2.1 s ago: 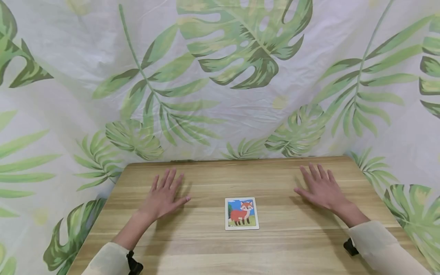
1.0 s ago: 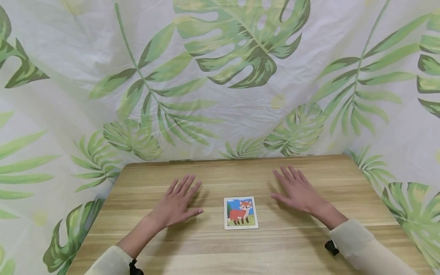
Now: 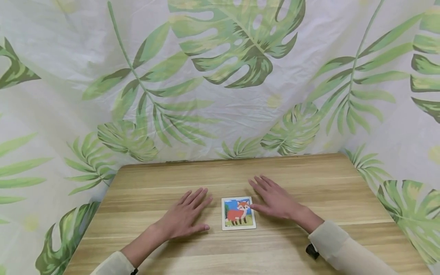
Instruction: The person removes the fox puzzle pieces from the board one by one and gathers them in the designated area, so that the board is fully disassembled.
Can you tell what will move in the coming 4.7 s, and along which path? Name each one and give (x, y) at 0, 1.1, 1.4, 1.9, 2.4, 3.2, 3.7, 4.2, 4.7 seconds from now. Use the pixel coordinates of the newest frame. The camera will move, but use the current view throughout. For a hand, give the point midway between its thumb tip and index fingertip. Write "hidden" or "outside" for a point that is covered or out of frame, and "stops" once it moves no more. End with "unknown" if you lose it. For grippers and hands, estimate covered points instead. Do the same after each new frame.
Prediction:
left hand: (203, 210) (212, 224) (214, 228) (216, 232) (218, 234) (218, 236) unknown
right hand: (242, 191) (229, 197) (227, 199) (223, 200) stops

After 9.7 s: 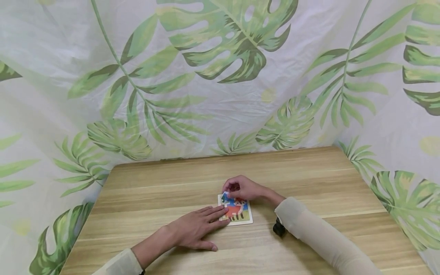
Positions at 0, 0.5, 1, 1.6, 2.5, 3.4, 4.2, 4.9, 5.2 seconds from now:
blue sky and green tree puzzle piece: (225, 197) (233, 194) (246, 192) (264, 193) (276, 192) (277, 193) hidden hidden hidden
right hand: (217, 194) (224, 191) (237, 188) (254, 189) (265, 189) (265, 189) (244, 192) (228, 195) (224, 196)

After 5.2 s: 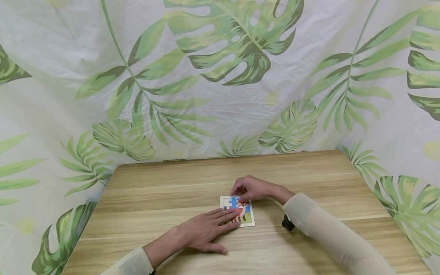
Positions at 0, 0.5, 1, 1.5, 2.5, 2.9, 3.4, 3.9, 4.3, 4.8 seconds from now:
blue sky puzzle piece with fox ear: (235, 202) (234, 202) (235, 202) (235, 202) (236, 202) (237, 199) (241, 196) (250, 193) (261, 193) (274, 191)
right hand: (227, 198) (225, 200) (226, 202) (226, 201) (226, 200) (227, 198) (231, 194) (240, 191) (251, 190) (264, 189)

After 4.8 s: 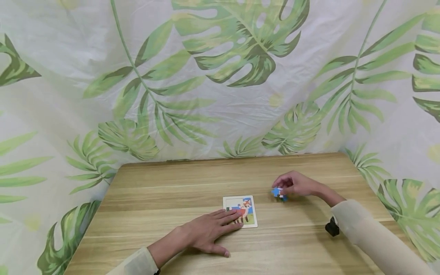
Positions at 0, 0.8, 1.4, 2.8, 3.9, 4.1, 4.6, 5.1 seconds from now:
blue sky puzzle piece with fox ear: (277, 192) (297, 195) (297, 196) stops
right hand: (267, 190) (286, 192) (286, 194) (269, 191) (243, 197) (240, 198) (238, 200) (239, 203)

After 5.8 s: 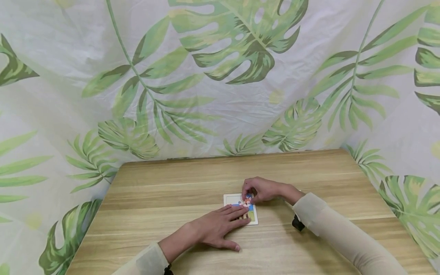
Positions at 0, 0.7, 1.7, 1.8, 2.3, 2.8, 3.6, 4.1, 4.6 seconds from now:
orange fox head puzzle piece: (247, 199) (247, 198) (248, 198) (249, 198) (254, 195) (261, 192) (276, 188) (285, 187) (296, 187)
right hand: (240, 200) (237, 198) (237, 196) (237, 195) (242, 192) (250, 190) (265, 185) (274, 183) (285, 184)

